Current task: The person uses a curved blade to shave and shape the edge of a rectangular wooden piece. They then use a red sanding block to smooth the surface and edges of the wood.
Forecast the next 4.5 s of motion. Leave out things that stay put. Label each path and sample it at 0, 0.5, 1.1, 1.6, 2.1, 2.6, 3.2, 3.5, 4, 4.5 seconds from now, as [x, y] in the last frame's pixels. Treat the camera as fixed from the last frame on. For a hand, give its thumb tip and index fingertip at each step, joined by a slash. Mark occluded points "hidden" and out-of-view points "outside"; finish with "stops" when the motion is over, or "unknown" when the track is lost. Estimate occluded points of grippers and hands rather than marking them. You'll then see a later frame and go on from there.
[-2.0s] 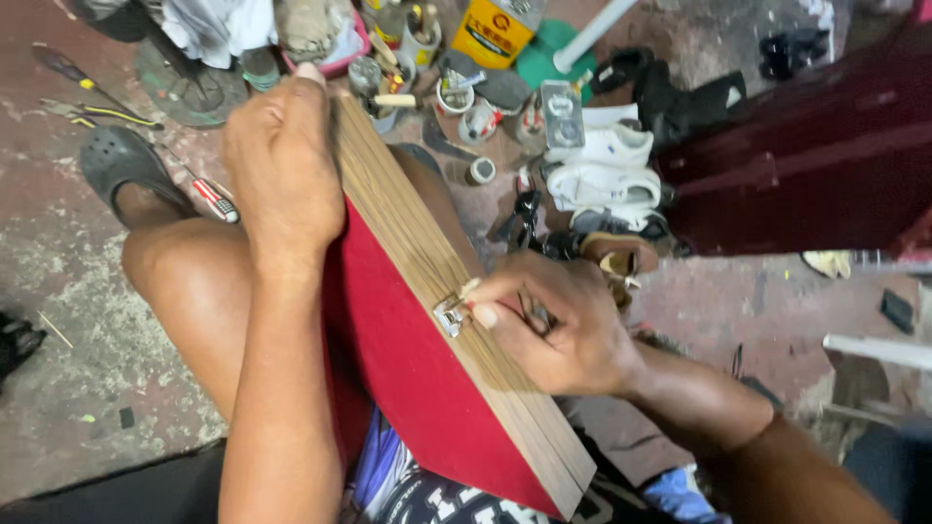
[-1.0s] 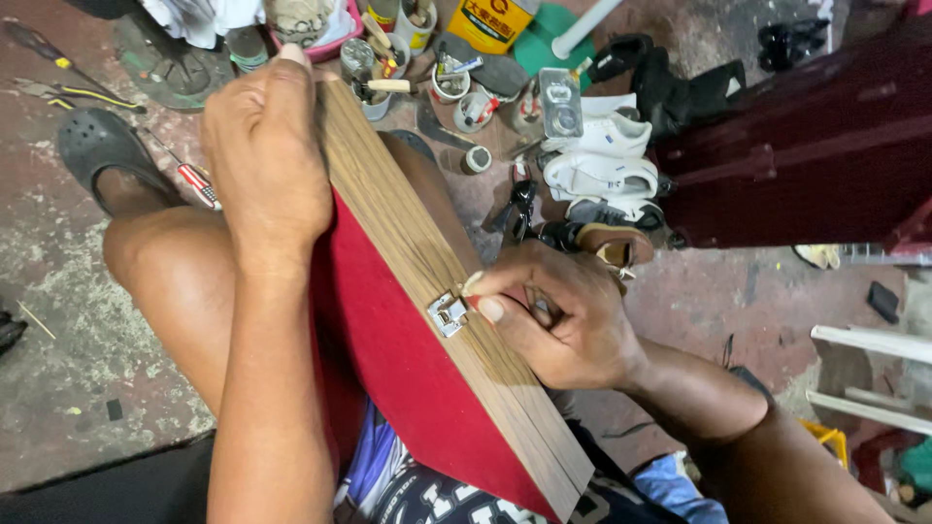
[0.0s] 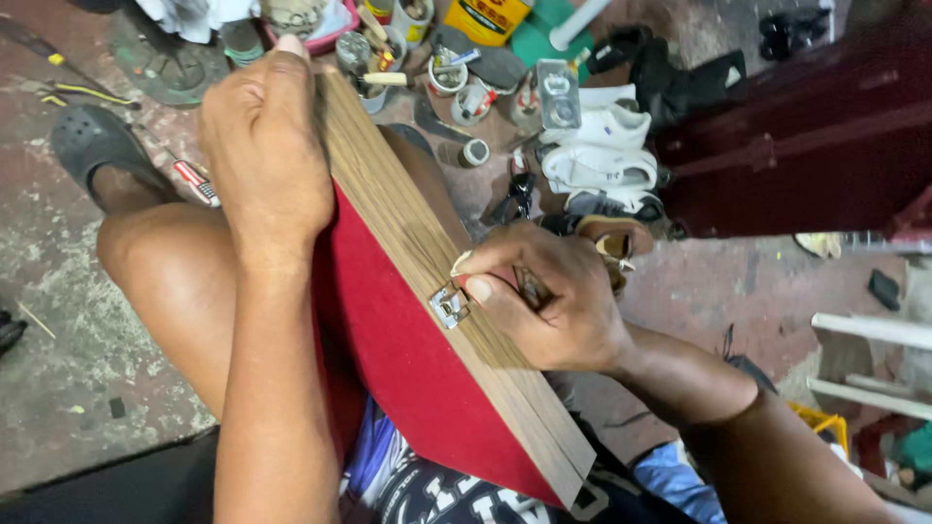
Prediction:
left hand: [284, 43]/[319, 93] [288, 47]/[322, 92] [294, 39]/[304, 114] [298, 40]/[314, 112] [294, 47]/[322, 101] [287, 54]/[330, 86] [285, 52]/[307, 108] [287, 46]/[313, 104] [289, 47]/[317, 89] [290, 53]/[316, 105]
right hand: [483, 290]/[482, 276] [489, 288]/[492, 272] [486, 289]/[487, 274] [489, 287]/[489, 274] [496, 293]/[495, 279] [489, 274]/[486, 261] [474, 279]/[471, 265] stops

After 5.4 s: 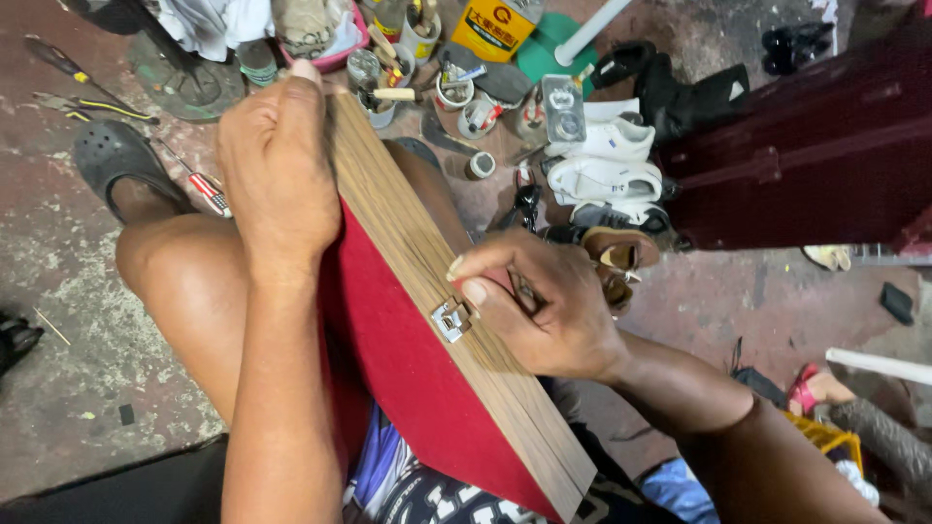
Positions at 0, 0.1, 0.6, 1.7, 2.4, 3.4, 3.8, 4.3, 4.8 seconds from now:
wooden case with red felt and metal latch: [433, 322] [432, 324] [426, 328] [431, 324] [434, 324] [430, 326] [430, 327] [391, 345] [406, 342]
small red sanding block: [472, 275] [474, 277] [470, 276] [473, 279] [477, 278] [475, 281] [470, 277] [550, 267] [529, 333]
left hand: [300, 68]/[327, 112] [300, 70]/[334, 104] [292, 70]/[331, 102] [303, 73]/[337, 98] [300, 71]/[335, 111] [296, 69]/[337, 103] [298, 71]/[334, 105] [248, 110]/[330, 150] [282, 108]/[363, 149]
right hand: [471, 286]/[469, 273] [474, 285]/[472, 272] [471, 285]/[467, 272] [476, 287]/[473, 275] [470, 288]/[468, 273] [471, 287]/[466, 275] [470, 287]/[465, 274] [565, 268]/[552, 252] [525, 367]/[489, 353]

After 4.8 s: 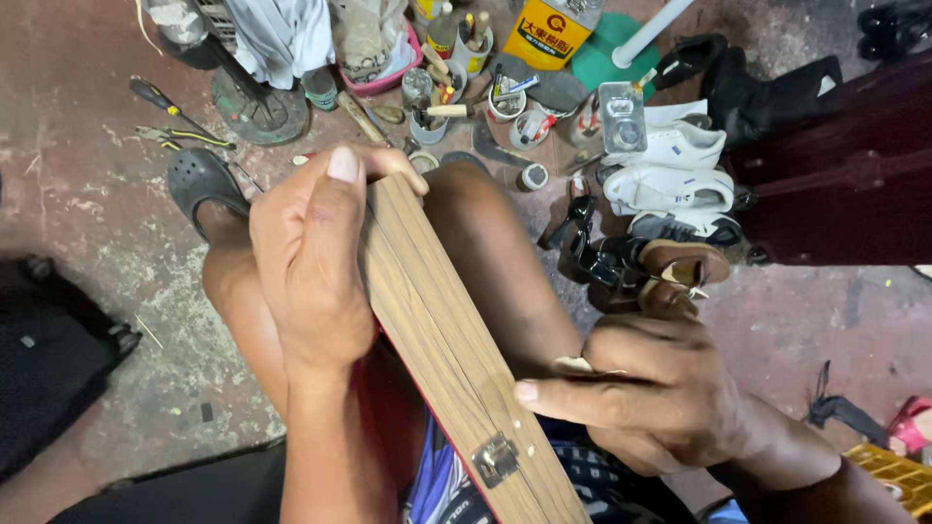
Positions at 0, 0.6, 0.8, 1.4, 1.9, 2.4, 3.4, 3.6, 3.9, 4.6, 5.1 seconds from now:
wooden case with red felt and metal latch: [451, 378] [471, 363] [477, 359] [490, 351] stops
small red sanding block: [580, 367] [554, 360] [544, 357] [534, 336] [538, 335] [538, 331] [524, 315] [528, 319] [527, 317] [520, 322] [521, 313]
left hand: [334, 153]/[412, 182] [345, 132]/[398, 153] [356, 128]/[402, 153] [380, 119]/[410, 149] [381, 113]/[394, 162] [382, 114]/[396, 156] [380, 116]/[395, 157] [379, 116]/[397, 155] [380, 117]/[399, 157] [374, 129]/[399, 147] [375, 121]/[391, 155]
right hand: [575, 401]/[536, 388] [553, 376]/[543, 330] [555, 364]/[544, 337] [540, 331]/[534, 320] [540, 331]/[534, 319] [539, 325]/[534, 315] [534, 316]/[529, 303] [540, 319]/[533, 307] [538, 319]/[532, 306] [532, 322]/[527, 308] [528, 317]/[524, 304]

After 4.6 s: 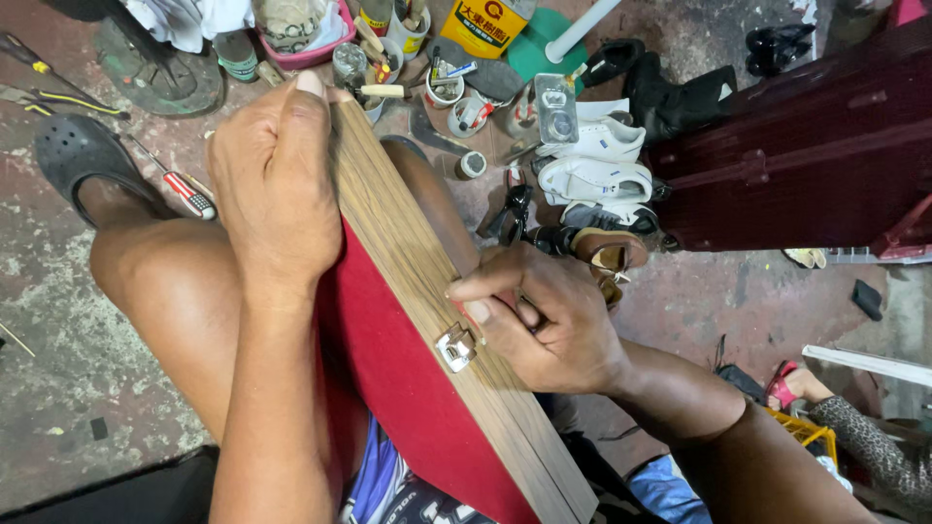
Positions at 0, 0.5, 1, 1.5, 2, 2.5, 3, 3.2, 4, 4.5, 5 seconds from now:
wooden case with red felt and metal latch: [433, 336] [435, 335] [436, 331] [437, 332] [437, 336] [434, 335] [433, 335] [430, 337] [373, 384] [399, 386] [425, 385]
small red sanding block: [466, 303] [466, 294] [476, 301] [474, 311] [470, 300] [467, 300] [507, 279] [483, 293] [527, 309] [509, 370] [504, 401]
left hand: [306, 94]/[333, 119] [307, 85]/[324, 127] [307, 82]/[324, 133] [311, 84]/[326, 131] [308, 85]/[327, 131] [306, 87]/[327, 132] [305, 87]/[324, 130] [303, 85]/[330, 116] [222, 104]/[335, 159] [268, 106]/[368, 159] [300, 105]/[391, 151]
right hand: [477, 303]/[472, 288] [474, 298]/[470, 285] [478, 301]/[472, 288] [478, 305]/[471, 292] [480, 299]/[476, 287] [479, 302]/[474, 290] [511, 292]/[510, 262] [494, 294]/[490, 268] [526, 317]/[528, 279] [507, 403]/[496, 362] [496, 410]/[493, 395]

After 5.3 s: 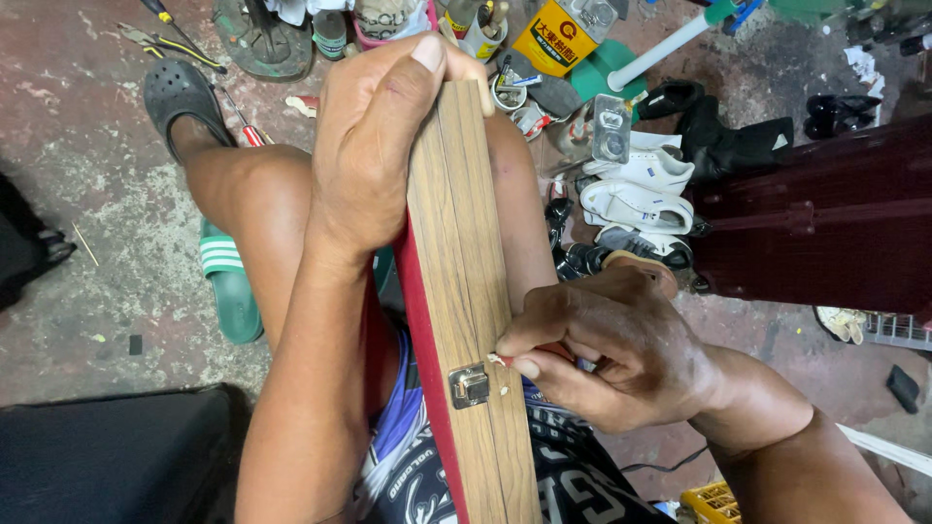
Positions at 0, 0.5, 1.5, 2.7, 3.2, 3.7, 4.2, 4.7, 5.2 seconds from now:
small red sanding block: [524, 357] [525, 356] [509, 352] [510, 355] [510, 355] [509, 355] [504, 351] [498, 352] [512, 349]
left hand: [421, 44]/[475, 115] [417, 47]/[473, 114] [405, 48]/[461, 106] [399, 53]/[458, 105] [392, 50]/[455, 107] [395, 44]/[456, 97] [395, 48]/[453, 100] stops
right hand: [521, 361]/[520, 349] [516, 360]/[515, 346] [510, 358]/[510, 342] [512, 361]/[502, 342] [517, 361]/[517, 344] [510, 359]/[504, 340] [513, 354]/[501, 337] [506, 358]/[496, 340] [512, 351]/[509, 335]

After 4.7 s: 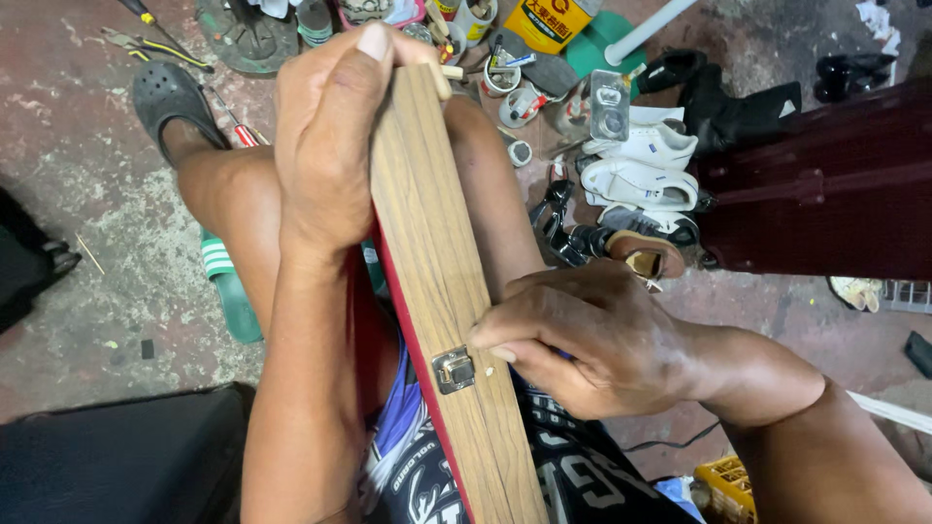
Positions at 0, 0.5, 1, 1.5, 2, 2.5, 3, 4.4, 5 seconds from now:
small red sanding block: [497, 342] [511, 337] [501, 341] [500, 339] [516, 330] [500, 337] [499, 341] [490, 338] [490, 345]
left hand: [367, 39]/[437, 93] [364, 38]/[434, 91] [370, 38]/[442, 85] [366, 32]/[437, 87] [359, 33]/[431, 87] [363, 35]/[434, 89] [365, 39]/[434, 89] [350, 29]/[421, 94] [347, 35]/[420, 88]
right hand: [506, 347]/[493, 330] [511, 340]/[507, 324] [503, 350]/[496, 329] [508, 345]/[495, 326] [512, 338]/[518, 324] [509, 346]/[496, 323] stops

